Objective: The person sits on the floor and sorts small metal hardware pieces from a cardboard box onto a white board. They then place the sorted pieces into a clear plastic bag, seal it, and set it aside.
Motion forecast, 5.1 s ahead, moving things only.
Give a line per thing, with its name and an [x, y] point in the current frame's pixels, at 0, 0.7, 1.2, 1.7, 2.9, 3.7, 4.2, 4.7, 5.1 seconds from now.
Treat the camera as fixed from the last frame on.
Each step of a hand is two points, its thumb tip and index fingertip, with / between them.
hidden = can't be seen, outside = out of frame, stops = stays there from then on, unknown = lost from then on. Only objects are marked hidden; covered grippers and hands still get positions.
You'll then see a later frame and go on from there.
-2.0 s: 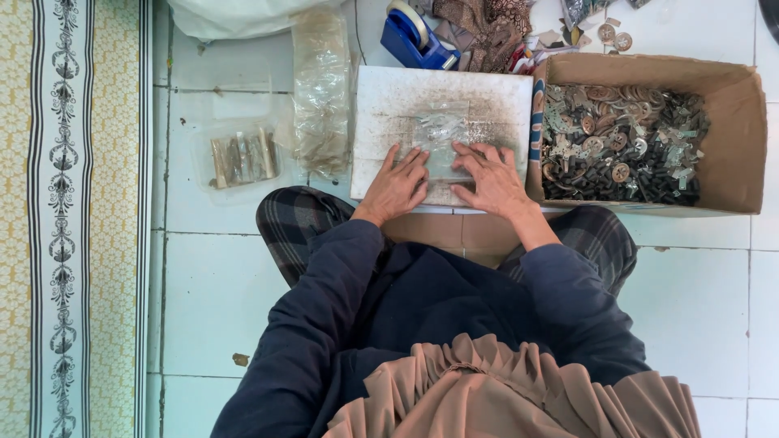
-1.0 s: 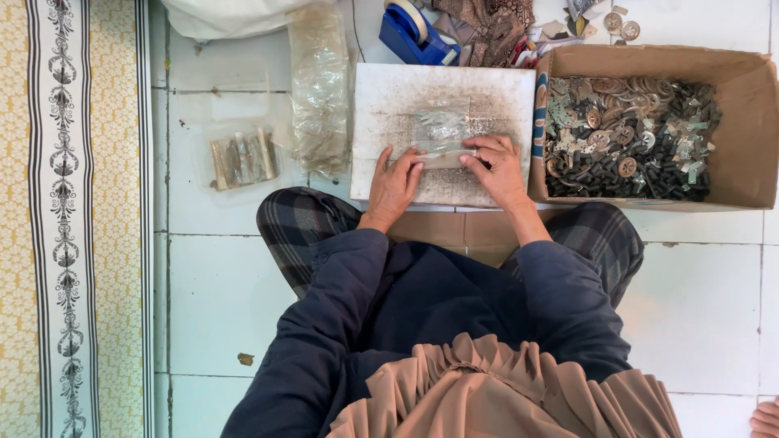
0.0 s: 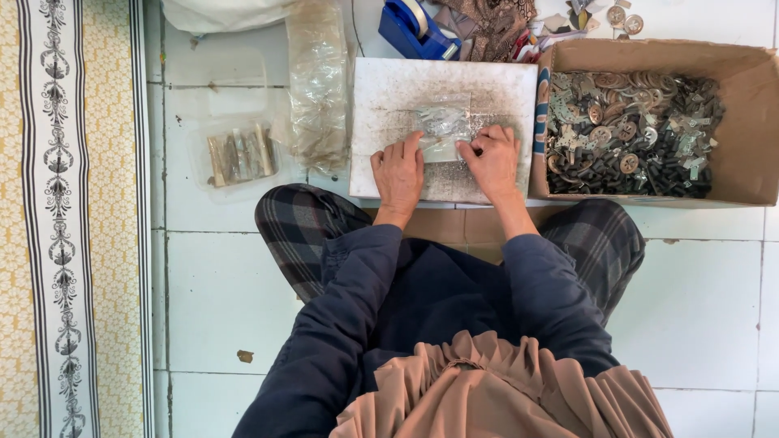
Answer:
clear plastic bag: [442, 129] [443, 128] [444, 127] [442, 126] [446, 126] [443, 139] [442, 151] stops
left hand: [418, 148]/[419, 132] [419, 150]/[429, 143] [428, 159]/[432, 149] [430, 154]/[424, 154] [425, 150]/[427, 148] [427, 164]/[418, 165] [422, 173]/[414, 175] [427, 175]/[433, 171] [430, 175]/[435, 170]
right hand: [460, 146]/[471, 152] [456, 147]/[476, 151] [453, 160]/[457, 152] [454, 161]/[459, 152] [467, 149]/[465, 145] [466, 161]/[471, 161] [464, 172]/[475, 172] [467, 170]/[460, 168] [459, 174]/[458, 171]

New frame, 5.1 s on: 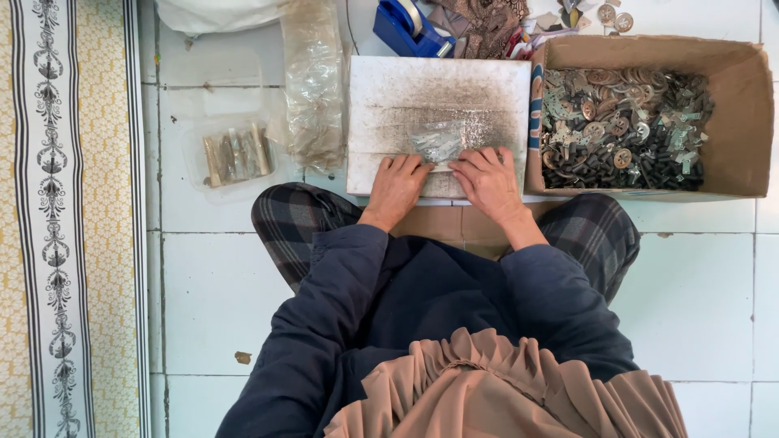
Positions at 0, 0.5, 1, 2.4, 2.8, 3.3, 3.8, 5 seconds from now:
piece of clear tape: hidden hidden hidden hidden hidden hidden [439, 23] [471, 25]
left hand: [425, 173]/[430, 168] [422, 163]/[415, 161] [421, 164]/[407, 171] [440, 194]/[448, 164] [443, 200]/[447, 169] [444, 200]/[448, 167] [442, 194]/[448, 163] [436, 194]/[447, 164]
right hand: [453, 170]/[453, 168] [459, 158]/[461, 156] [459, 165]/[468, 166] [473, 105]/[476, 98] [452, 36]/[449, 33] [439, 41]/[442, 42] [444, 29]/[443, 36] [477, 25]/[475, 28]

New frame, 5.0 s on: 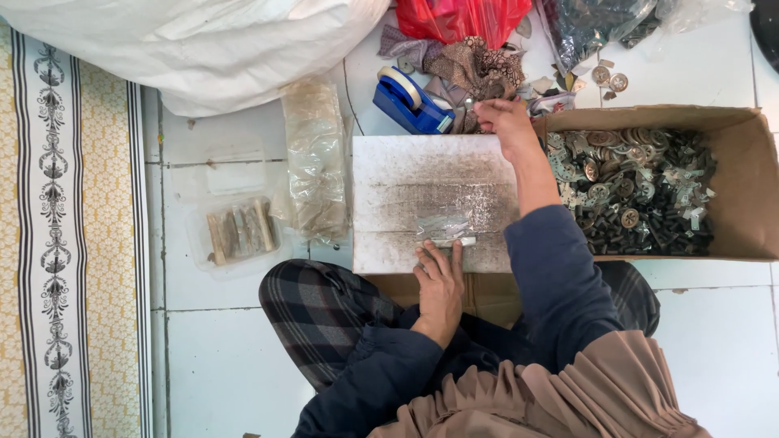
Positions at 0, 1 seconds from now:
piece of clear tape: [471, 105] [460, 234]
right hand: [477, 106]/[475, 106] [463, 227]/[459, 226]

